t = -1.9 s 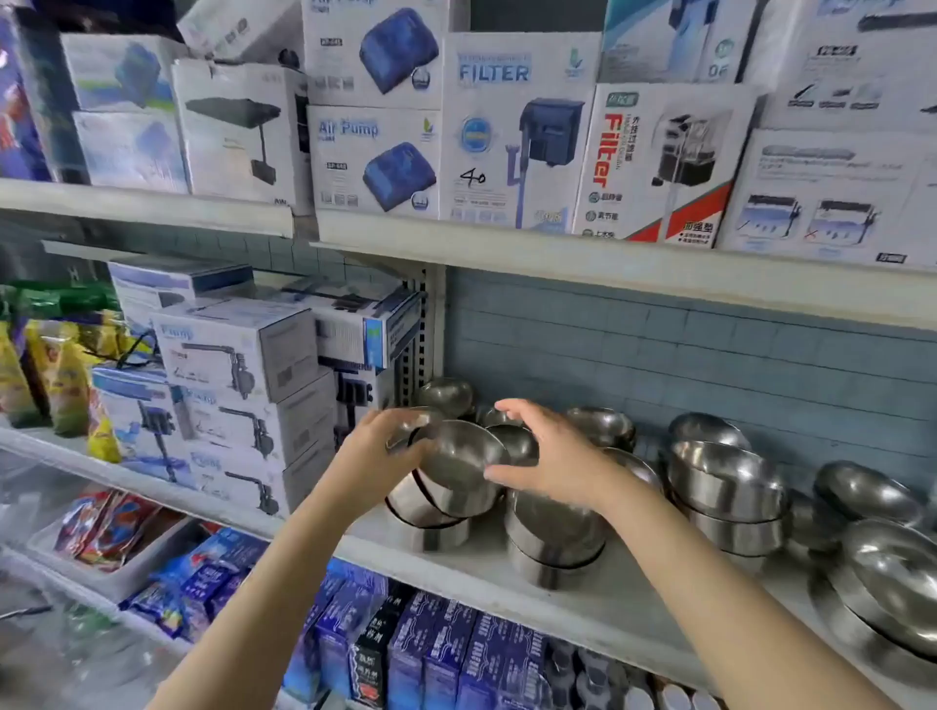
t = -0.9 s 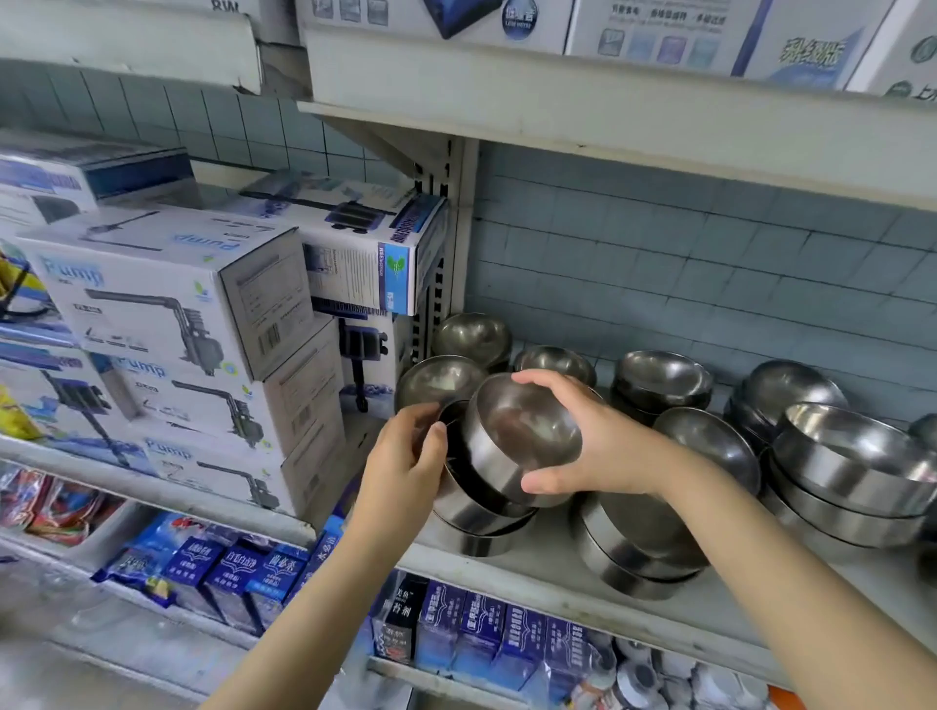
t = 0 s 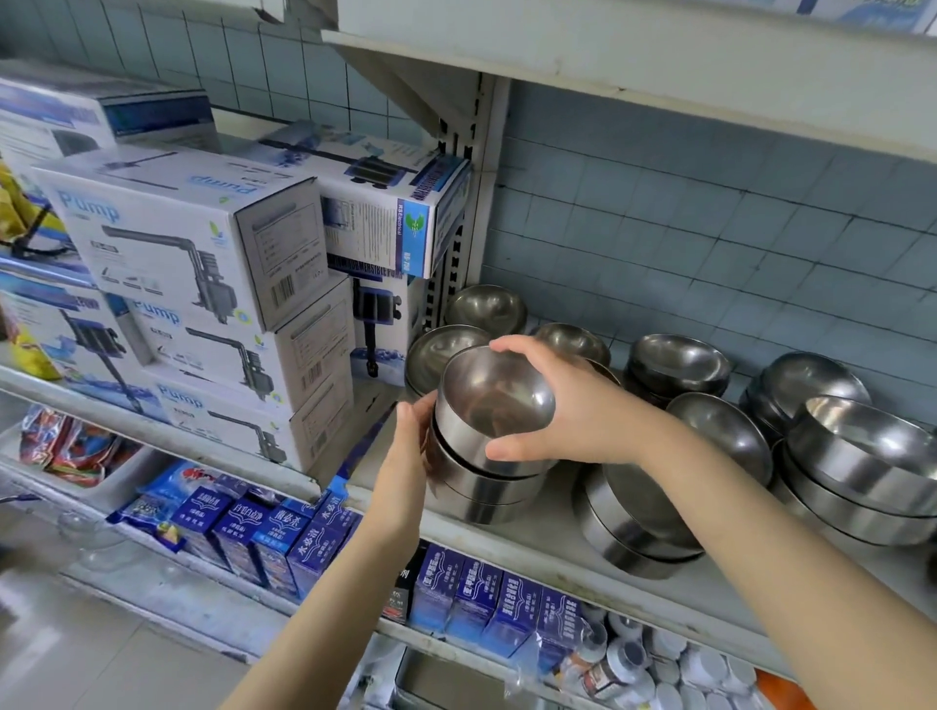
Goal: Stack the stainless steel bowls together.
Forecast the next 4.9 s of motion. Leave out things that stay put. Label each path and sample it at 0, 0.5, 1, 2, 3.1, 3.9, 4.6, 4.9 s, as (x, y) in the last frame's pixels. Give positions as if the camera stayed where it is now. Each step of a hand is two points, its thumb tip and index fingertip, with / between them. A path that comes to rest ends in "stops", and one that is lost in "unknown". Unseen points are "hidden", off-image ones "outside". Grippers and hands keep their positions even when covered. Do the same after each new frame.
large steel bowl: (495, 407) (487, 406) (507, 436) (507, 436) (507, 436) (507, 436) (475, 457) (477, 452)
pair of large steel bowls: (641, 523) (641, 523) (643, 491) (640, 492) (534, 329) (513, 361) (494, 361) (498, 360)
left hand: (407, 399)/(449, 389) (446, 388)/(454, 389) (547, 547)/(561, 525) (634, 546)/(574, 471) (492, 362)/(509, 332) (461, 388)/(446, 340) (432, 383)/(435, 351) (439, 409)/(420, 362)
right hand: (484, 455)/(483, 344) (480, 471)/(479, 339) (654, 525)/(619, 396) (665, 537)/(664, 411) (601, 326)/(611, 260) (572, 348)/(584, 304) (569, 362)/(528, 369) (566, 366)/(533, 373)

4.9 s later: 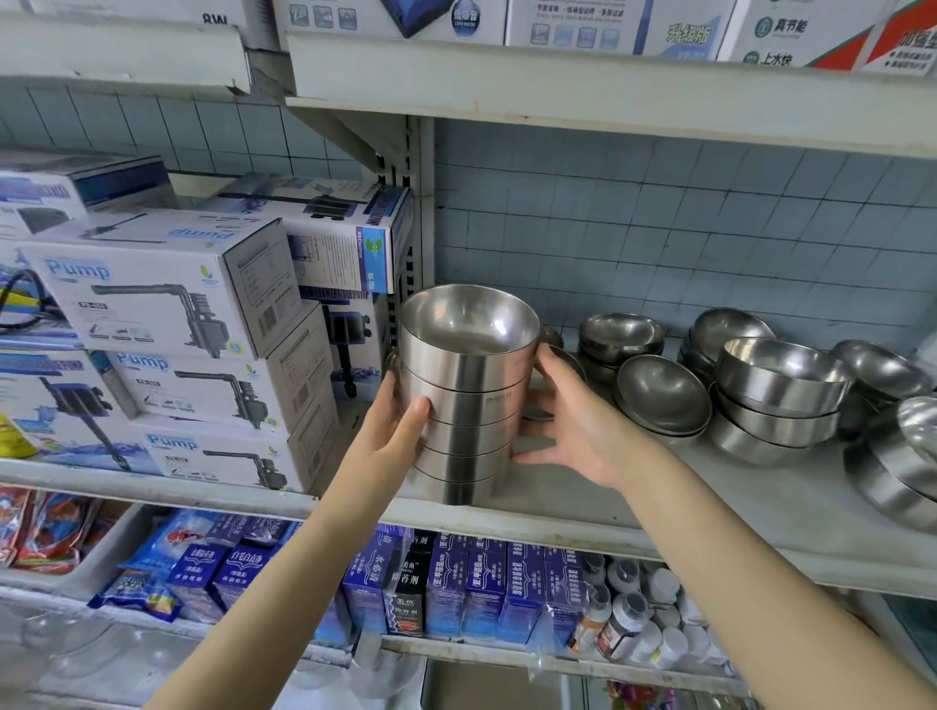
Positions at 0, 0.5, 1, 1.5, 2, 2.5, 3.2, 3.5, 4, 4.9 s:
stack of three large steel bowls: (776, 400) (776, 400) (776, 400) (776, 400) (776, 400) (783, 424) (796, 444) stops
left hand: (426, 397)/(399, 366) (548, 508)/(558, 462) (757, 478)/(704, 406) (752, 457)/(709, 402) (794, 476)/(714, 416) (782, 495)/(728, 428) (805, 512)/(704, 435) (805, 494)/(725, 429) (804, 487)/(716, 415) (820, 481)/(734, 400)
right hand: (526, 341)/(499, 359) (605, 438)/(590, 381) (851, 421)/(829, 345) (827, 387)/(806, 332) (839, 399)/(828, 331) (849, 439)/(819, 367) (843, 492)/(854, 379) (829, 457)/(843, 338) (837, 467)/(859, 378) outside/(932, 347)

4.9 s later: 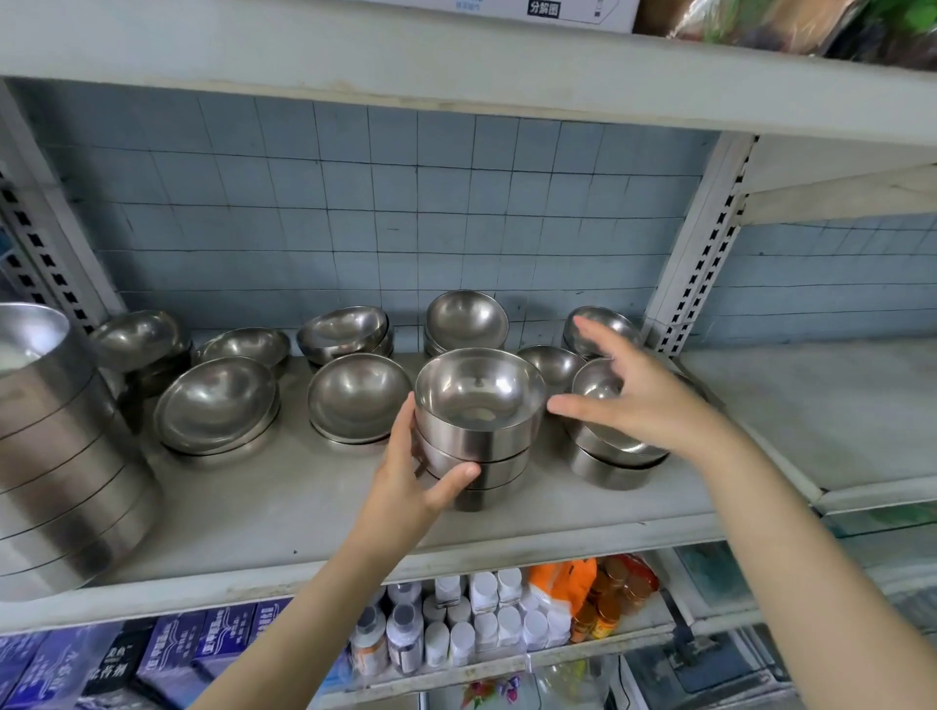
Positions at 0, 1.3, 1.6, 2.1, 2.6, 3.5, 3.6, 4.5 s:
stack of three large steel bowls: (477, 427) (481, 458) (484, 460) (491, 462) (494, 465) (483, 462) (488, 460) (518, 447)
large steel bowl: (618, 417) (487, 371) (484, 371) (488, 371) (490, 373) (487, 408) (491, 409) (522, 396)
large steel bowl: (609, 467) (609, 467) (609, 467) (622, 435) (589, 265) (495, 336) (496, 335) (530, 323)
small steel bowl: (692, 393) (692, 393) (692, 393) (692, 393) (692, 393) hidden hidden (668, 395)
left hand: (480, 468)/(421, 391) (467, 452)/(421, 393) (476, 427)/(417, 366) (493, 421)/(439, 362) (500, 429)/(438, 361) (477, 445)/(425, 372) (483, 442)/(431, 374) (530, 425)/(477, 371)
right hand: (551, 409)/(572, 312) (464, 410)/(456, 302) (557, 356)/(541, 311) (605, 480)/(590, 381) (576, 282)/(556, 201) (597, 302)/(557, 294) (602, 329)/(561, 316) (640, 415)/(671, 369)

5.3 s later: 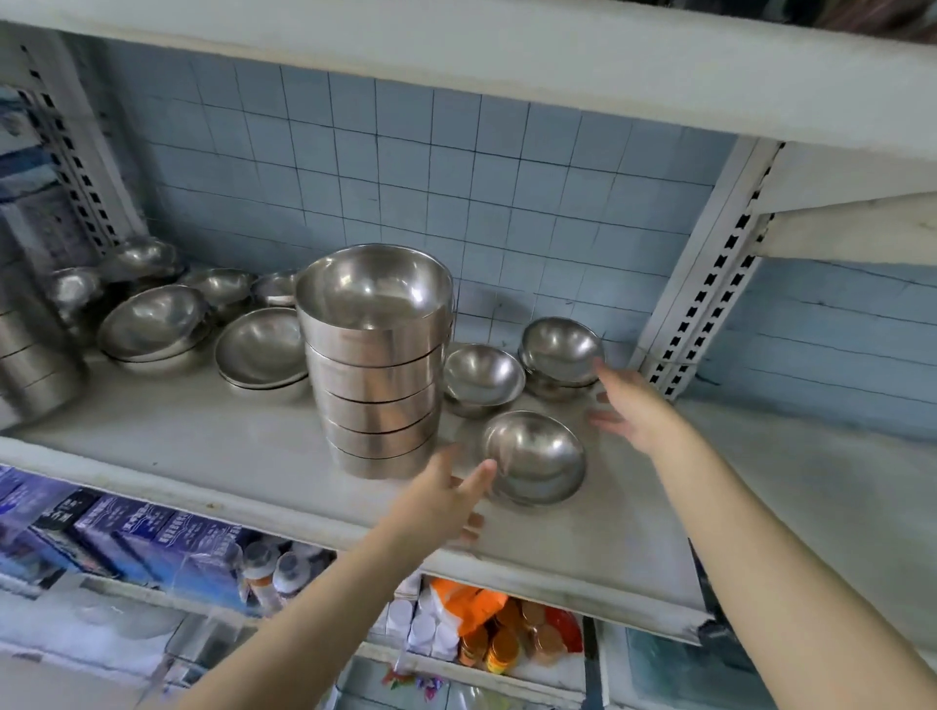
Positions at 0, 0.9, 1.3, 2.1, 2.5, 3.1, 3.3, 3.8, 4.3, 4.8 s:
stack of three large steel bowls: (378, 430) (378, 430) (378, 430) (378, 430) (378, 430) (378, 430) (378, 430) (384, 435) (454, 403) (514, 385)
large steel bowl: (375, 378) (375, 378) (375, 378) (375, 378) (375, 378) (375, 378) (375, 378) (382, 380) (460, 353) (532, 339)
large steel bowl: (373, 303) (373, 303) (373, 303) (373, 303) (373, 303) (373, 303) (373, 303) (381, 306) (469, 286) (547, 277)
small steel bowl: (533, 458) (533, 458) (533, 458) (545, 485) (544, 484) (540, 483) (540, 483) (536, 483) (576, 495) (580, 508)
short stack of small steel bowls: (559, 357) (549, 416) (542, 431) (549, 433) (553, 427) (566, 444) (566, 444) (544, 465) (582, 474) (598, 481)
small steel bowl: (482, 379) (482, 379) (482, 379) (482, 379) (484, 372) (544, 360) (539, 413) (537, 415) (593, 425) (592, 439)
left hand: (496, 463)/(467, 448) (468, 421)/(488, 445) (492, 431)/(481, 435) (493, 433)/(473, 425) (484, 435)/(475, 432) (466, 424)/(481, 425) (460, 417)/(474, 420) (402, 459)/(332, 379) (451, 426)/(412, 350) (520, 403)/(471, 330)
right hand: (589, 358)/(596, 375) (592, 421)/(573, 412) (588, 425)/(576, 433) (568, 389)/(556, 396) (519, 362)/(525, 371) (584, 341)/(581, 340) (586, 391)/(581, 388) (554, 420)/(557, 418) (615, 447)/(612, 439) (619, 453)/(615, 444)

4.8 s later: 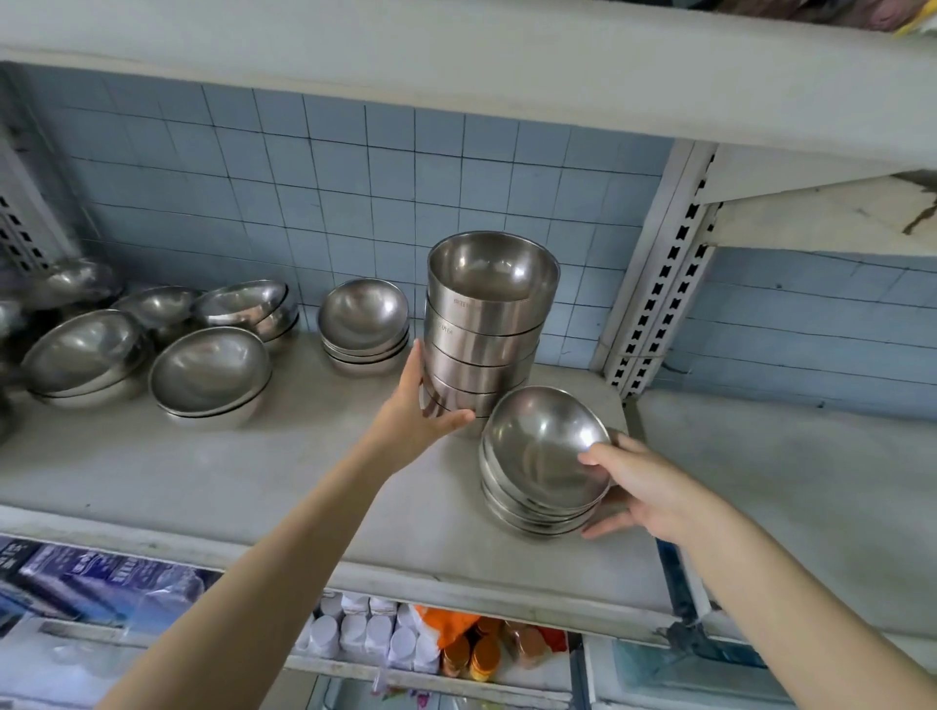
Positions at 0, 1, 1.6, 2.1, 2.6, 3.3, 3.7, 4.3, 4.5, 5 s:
small steel bowl: (537, 521) (355, 492) (359, 496) (360, 495) (364, 495) (365, 498) (357, 500) (379, 496) (435, 503) (482, 511)
short stack of small steel bowls: (540, 502) (320, 477) (335, 479) (341, 478) (351, 478) (357, 482) (350, 485) (376, 482) (436, 486) (485, 495)
small steel bowl: (546, 448) (378, 418) (390, 422) (392, 421) (395, 421) (385, 459) (372, 461) (390, 462) (450, 467) (494, 474)
pair of small steel bowls: (211, 376) (211, 376) (211, 376) (213, 371) (236, 366) (370, 390) (371, 395) (396, 396) (462, 403) (512, 413)
left hand: (475, 413)/(423, 338) (269, 382)/(329, 395) (277, 396)/(326, 397) (218, 417)/(207, 426) (231, 436)/(218, 421) (315, 457)/(344, 414) (300, 459)/(261, 362) (309, 458)/(307, 380) (386, 469)/(376, 391) (435, 478)/(418, 391)
right hand: (578, 459)/(573, 450) (379, 383)/(401, 393) (422, 405)/(395, 400) (399, 405)/(385, 382) (396, 401)/(384, 382) (385, 357)/(378, 361) (413, 369)/(386, 372) (386, 365)/(403, 382) (473, 378)/(462, 391) (508, 393)/(537, 356)

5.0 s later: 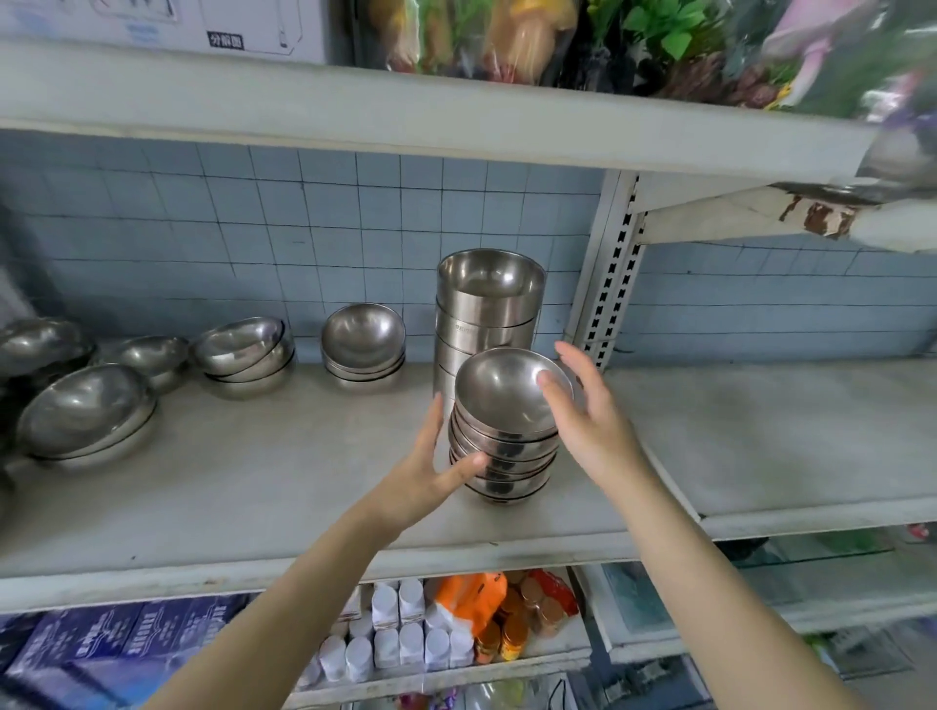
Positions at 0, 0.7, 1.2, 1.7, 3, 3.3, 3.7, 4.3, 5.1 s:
small steel bowl: (502, 490) (528, 490) stops
short stack of small steel bowls: (504, 474) (535, 468) stops
small steel bowl: (505, 457) (545, 442) stops
pair of small steel bowls: (511, 401) (554, 402) stops
pair of small steel bowls: (88, 414) (88, 414) (90, 416) (144, 425) (158, 448) (168, 451) (251, 442) stops
stack of three small steel bowls: (243, 354) (243, 354) (243, 354) (243, 354) (152, 392) (160, 392) (246, 383) (245, 382) (244, 414)
small steel bowl: (151, 360) (151, 360) (151, 360) (151, 360) (151, 360) (151, 360) (151, 360) (139, 367) (243, 368)
left hand: (491, 448)/(445, 388) (194, 435)/(101, 379) (133, 441)/(31, 414) (171, 467)/(87, 419) (163, 458)/(111, 415) (150, 451)/(122, 420) (198, 423)/(206, 419) (127, 379)/(104, 379) (156, 341)/(164, 381)
right hand: (540, 368)/(549, 339) (227, 375)/(247, 338) (157, 388)/(126, 398) (236, 330)/(299, 344) (217, 357)/(199, 367) (215, 371)/(198, 383) (295, 367)/(284, 380) (278, 343)/(288, 359) (283, 327)/(280, 323)

